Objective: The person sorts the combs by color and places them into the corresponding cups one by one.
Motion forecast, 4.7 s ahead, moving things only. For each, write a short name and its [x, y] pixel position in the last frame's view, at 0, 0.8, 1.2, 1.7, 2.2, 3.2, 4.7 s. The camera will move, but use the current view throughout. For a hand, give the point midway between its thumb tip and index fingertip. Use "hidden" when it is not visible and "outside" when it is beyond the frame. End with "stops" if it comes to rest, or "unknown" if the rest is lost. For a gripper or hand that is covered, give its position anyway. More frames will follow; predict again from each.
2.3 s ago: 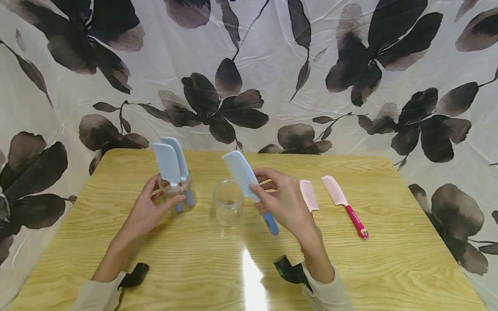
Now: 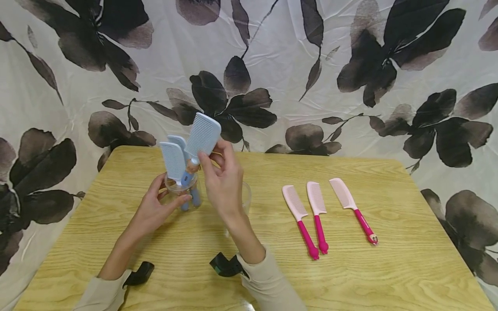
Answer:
light blue comb: [196, 153] [182, 168] [179, 172] [178, 171] [173, 166] [177, 182] [181, 184]
left hand: [176, 182] [176, 182] [176, 183] [175, 182] [175, 182] [175, 183] [168, 195]
right hand: [197, 148] [178, 154] [174, 157] [173, 161] [169, 158] [172, 176] [215, 175]

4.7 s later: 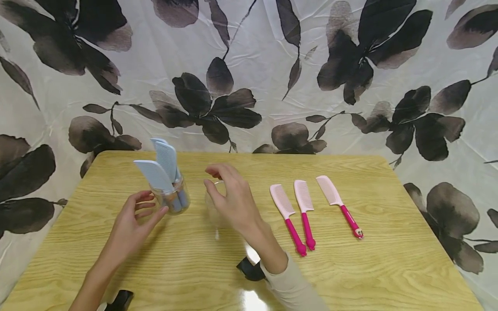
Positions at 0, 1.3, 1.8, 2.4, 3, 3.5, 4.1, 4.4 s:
pink comb with magenta handle: [286, 216] [286, 216] [286, 216] [286, 216] [287, 216] [292, 212] [288, 206] [284, 199]
left hand: [153, 198] [197, 209] [208, 203] [215, 200] stops
right hand: [199, 176] [260, 184] [268, 190] [272, 200] [275, 205] [276, 198] [276, 192] [276, 186]

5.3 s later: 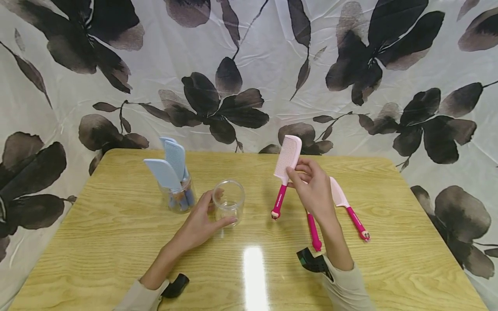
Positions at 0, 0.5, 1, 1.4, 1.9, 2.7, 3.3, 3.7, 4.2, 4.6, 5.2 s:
pink comb with magenta handle: [286, 178] [284, 165] [280, 153] [267, 152] [251, 163] [236, 179] [236, 187] [227, 191] stops
right hand: [282, 166] [283, 156] [280, 146] [268, 145] [249, 154] [231, 171] [230, 176] [234, 175] [255, 173] [272, 176] [293, 186]

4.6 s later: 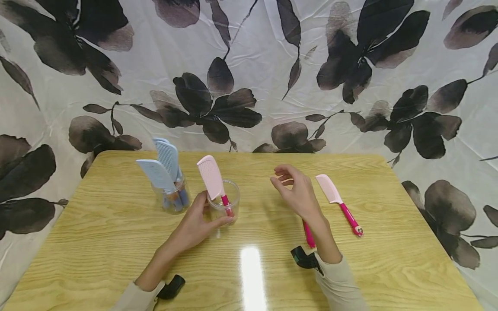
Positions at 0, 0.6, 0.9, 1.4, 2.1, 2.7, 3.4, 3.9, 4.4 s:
pink comb with magenta handle: [304, 212] [304, 212] [304, 212] [303, 209] [303, 207] [301, 200] [289, 188] [282, 182] [276, 173]
right hand: [265, 175] [287, 185] [292, 190] [292, 199] [295, 198] [291, 191] [282, 180] [276, 175] [270, 165]

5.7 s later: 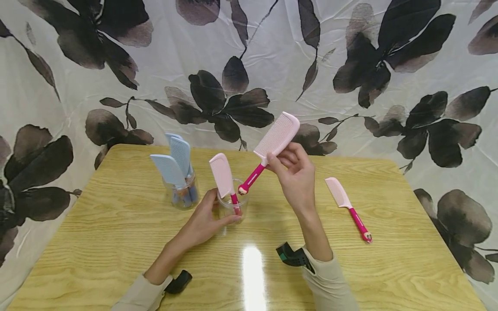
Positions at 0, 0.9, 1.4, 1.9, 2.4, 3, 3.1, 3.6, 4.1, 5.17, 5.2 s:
pink comb with magenta handle: [267, 156] [235, 180] [231, 186] [233, 190] stops
right hand: [265, 152] [229, 174] [225, 176] [235, 174] [259, 174] [285, 175] [289, 176] [307, 180] [317, 182] [333, 191] [333, 191]

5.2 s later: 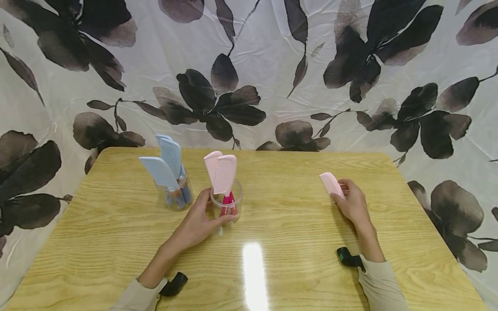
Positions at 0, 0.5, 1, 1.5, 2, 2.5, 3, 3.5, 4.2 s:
pink comb with magenta handle: [342, 199] [336, 199] [330, 194] [318, 186] [307, 178] [296, 170] [287, 157] [270, 154] [247, 163]
right hand: [327, 187] [324, 184] [320, 179] [313, 171] [305, 165] [296, 157] [290, 146] [273, 144] [249, 153]

